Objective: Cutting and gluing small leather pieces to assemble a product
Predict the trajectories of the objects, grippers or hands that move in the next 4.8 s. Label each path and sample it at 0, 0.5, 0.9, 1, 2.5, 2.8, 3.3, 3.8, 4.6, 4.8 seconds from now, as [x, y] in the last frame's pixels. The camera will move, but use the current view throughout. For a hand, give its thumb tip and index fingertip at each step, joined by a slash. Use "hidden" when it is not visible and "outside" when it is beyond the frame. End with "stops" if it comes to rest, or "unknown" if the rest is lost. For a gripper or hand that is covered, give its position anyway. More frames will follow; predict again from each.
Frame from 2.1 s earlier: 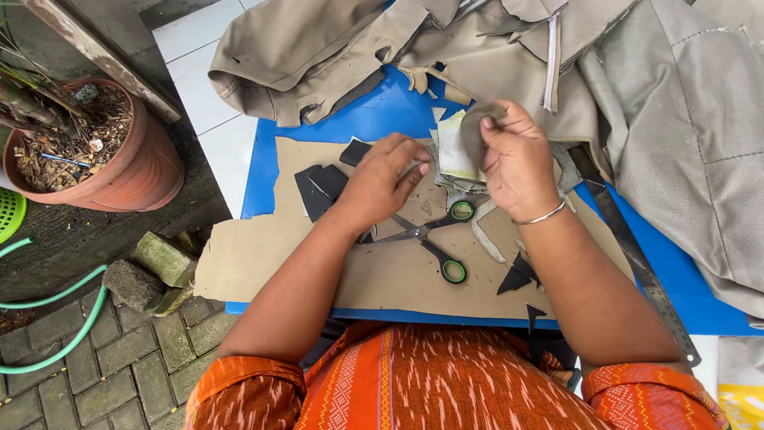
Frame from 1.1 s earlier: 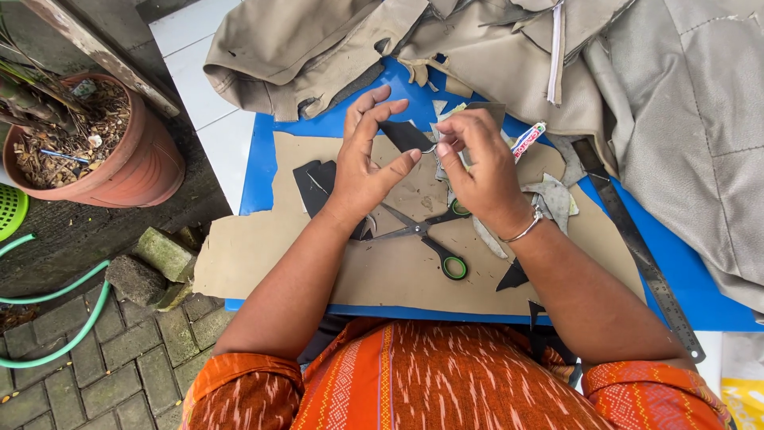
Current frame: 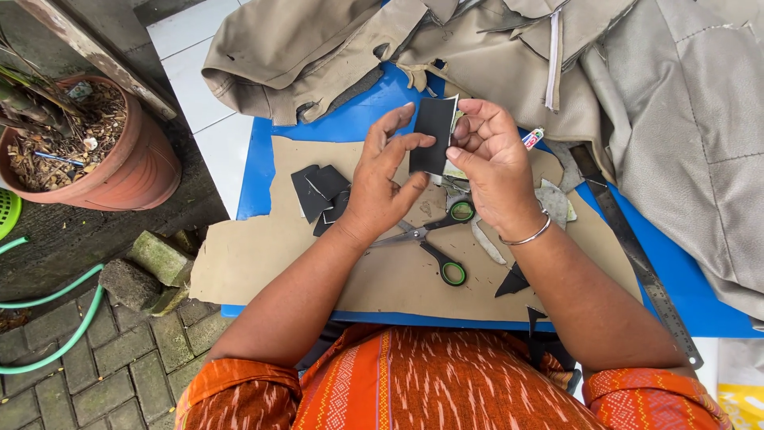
scissors with black and green handles: [421, 233] [421, 233] [421, 233] [421, 233] [421, 233] [423, 232] [427, 217] [441, 175] [420, 160] [420, 161]
black leather piece with white checked backing: [432, 136] [429, 144] [414, 125] [419, 128] [379, 118] [370, 138] [360, 110] [338, 95] [387, 114] [387, 113]
left hand: [424, 168]/[430, 141] [426, 158]/[415, 159] [385, 125]/[389, 128] [388, 128]/[389, 128] [374, 122]/[336, 83] [359, 117]/[362, 109] [363, 120]/[347, 92] [353, 117]/[326, 82] [395, 142]/[369, 109] [395, 142]/[369, 109]
right hand: [449, 150]/[466, 103] [431, 163]/[444, 124] [436, 160]/[458, 111] [442, 151]/[465, 108] [435, 281]/[437, 223] [462, 251]/[458, 238] [465, 236]/[448, 215] [457, 202]/[439, 202] [430, 194]/[428, 191] [430, 196]/[428, 192]

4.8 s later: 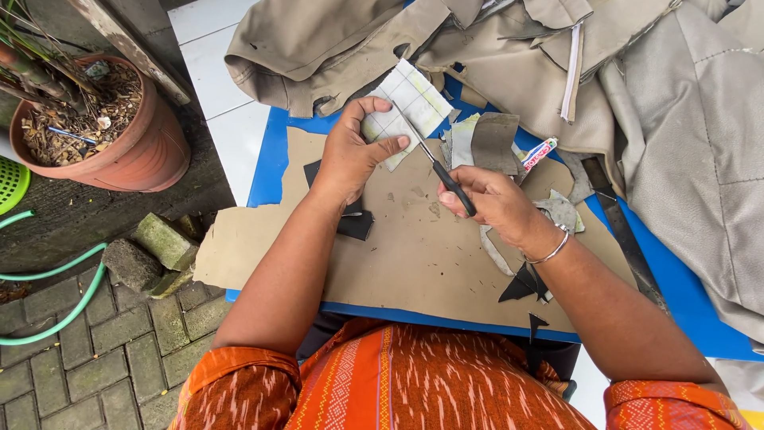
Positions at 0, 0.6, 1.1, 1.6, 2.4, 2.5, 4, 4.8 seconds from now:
black leather piece with white checked backing: [405, 111] [407, 115] [412, 120] [415, 122] [417, 122] [420, 121] [424, 133] [423, 138]
left hand: [409, 141]/[386, 107] [410, 139]/[385, 113] [409, 135]/[392, 119] [414, 143]/[393, 125] [412, 144]/[397, 126] [411, 135]/[400, 121] [423, 144]/[411, 126] [413, 135]/[406, 130]
right hand: [441, 197]/[438, 193] [439, 197]/[437, 199] [430, 203]/[432, 203] [433, 201]/[433, 206] [432, 199]/[432, 202] [432, 196]/[431, 199] [433, 193]/[430, 203] [426, 210]/[432, 200]

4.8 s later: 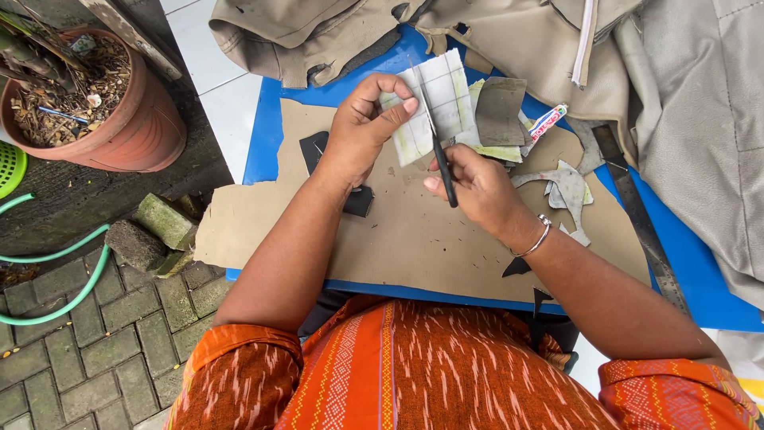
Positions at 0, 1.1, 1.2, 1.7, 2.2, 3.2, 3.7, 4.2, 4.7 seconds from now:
black leather piece with white checked backing: [424, 107] [422, 129] [412, 139] [413, 149] [415, 154] [414, 160] [412, 146] [417, 158] [373, 85]
black leather strip with white checked backing: hidden hidden [442, 104] [444, 109] [452, 108] [451, 109] [459, 107] stops
left hand: [413, 103]/[405, 99] [425, 119]/[417, 106] [422, 118]/[414, 104] [427, 129]/[422, 114] [434, 138]/[430, 119] [433, 136]/[434, 120] [428, 113]/[422, 103] [437, 132]/[434, 115] [372, 91]/[357, 47]
right hand: [428, 184]/[435, 174] [434, 173]/[439, 187] [434, 174]/[437, 185] [435, 174]/[441, 184] [438, 168]/[438, 182] [437, 167]/[437, 178] [435, 165]/[438, 172] [440, 157]/[439, 171] [432, 198]/[462, 181]

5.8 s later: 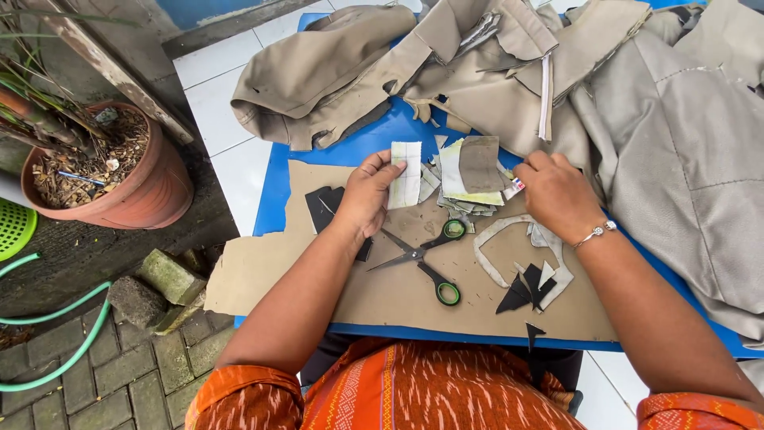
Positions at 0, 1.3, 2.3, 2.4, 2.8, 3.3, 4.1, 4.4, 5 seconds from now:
small white glue tube: [514, 186] [433, 150] [433, 151] [442, 149] [447, 146] [448, 147] [444, 154] [446, 153] [545, 101]
black leather piece with white checked backing: [405, 174] [407, 178] [412, 180] [412, 178] [410, 178] [409, 177] [411, 179] [410, 180] [440, 174]
left hand: [406, 164]/[406, 152] [409, 166]/[408, 148] [415, 168]/[414, 150] [412, 166]/[412, 149] [410, 165]/[410, 147] [409, 167]/[414, 149] [411, 169]/[416, 151] [410, 169]/[416, 153] [436, 159]/[442, 146]
right hand: [531, 187]/[525, 181] [423, 139]/[418, 138] [421, 141]/[416, 137] [432, 138]/[427, 136] [436, 136]/[433, 134] [433, 133]/[433, 131] [426, 142]/[427, 137] [426, 139]/[428, 134] [525, 83]/[524, 82]

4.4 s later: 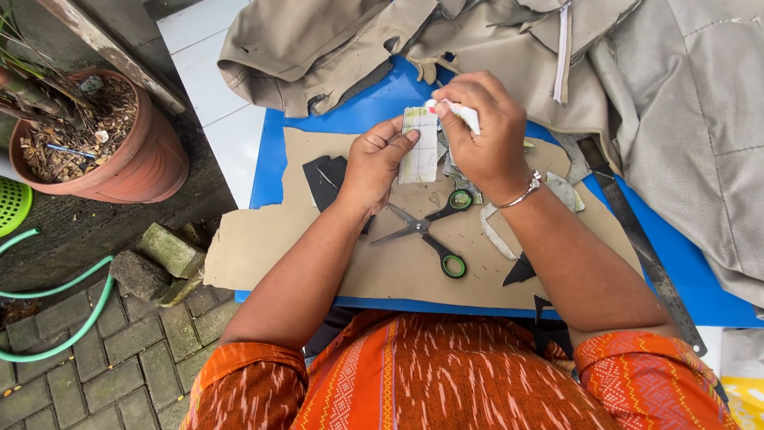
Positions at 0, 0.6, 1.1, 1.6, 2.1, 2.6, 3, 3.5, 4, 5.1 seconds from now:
small white glue tube: [458, 113] [580, 51] [554, 59] [494, 83] [460, 110] [445, 121] [455, 112] [482, 96] [464, 114] [461, 114]
black leather piece with white checked backing: [418, 146] [454, 138] [477, 148] stops
black leather strip with white checked backing: hidden hidden [419, 142] [422, 125] [435, 134] [431, 134] [438, 136] [445, 129] [442, 134] [442, 134]
left hand: [417, 134]/[423, 116] [445, 123]/[451, 108] [412, 112]/[385, 90] [415, 119]/[405, 114] [424, 120]/[430, 99] [427, 124]/[431, 102] stops
right hand: [436, 98]/[438, 92] [553, 29]/[552, 28] [526, 44]/[527, 38] [469, 71]/[470, 71] [440, 99]/[436, 92] [431, 107]/[428, 102] [439, 98]/[438, 90] [462, 81]/[464, 78] [444, 98]/[446, 89] [446, 99]/[445, 95]

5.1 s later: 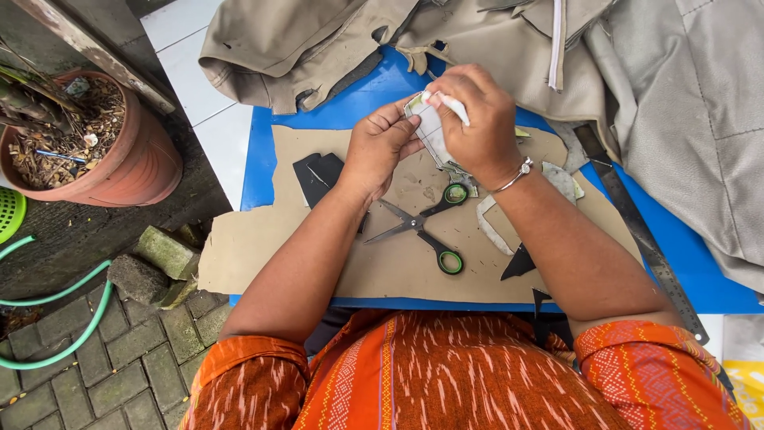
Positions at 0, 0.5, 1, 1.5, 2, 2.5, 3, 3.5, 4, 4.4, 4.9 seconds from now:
small white glue tube: [450, 106] [469, 91] [460, 101] [521, 56] [506, 61] [403, 188] [403, 178] stops
black leather strip with white checked backing: [431, 129] [434, 122] [437, 132] [464, 140] [465, 158] stops
folded black leather strip with checked backing: hidden hidden hidden [333, 170] [331, 171] [363, 108] [408, 124] [404, 121] [409, 112] [388, 116] [398, 278]
left hand: [418, 120]/[424, 97] [415, 117]/[423, 96] [420, 122]/[425, 100] [446, 123]/[454, 99] [333, 179]/[343, 146] [373, 126]/[367, 89] [400, 116]/[400, 115] [386, 124]/[390, 121] [372, 117]/[380, 117] [364, 118]/[376, 121] [362, 113]/[367, 121]
right hand: [435, 91]/[433, 86] [449, 77]/[449, 73] [440, 84]/[438, 81] [500, 40]/[498, 32] [485, 46]/[486, 42] [418, 175]/[395, 172] [423, 122]/[407, 106] [422, 118]/[421, 114] [427, 116]/[430, 104] [464, 82]/[448, 81] [438, 133]/[429, 132]

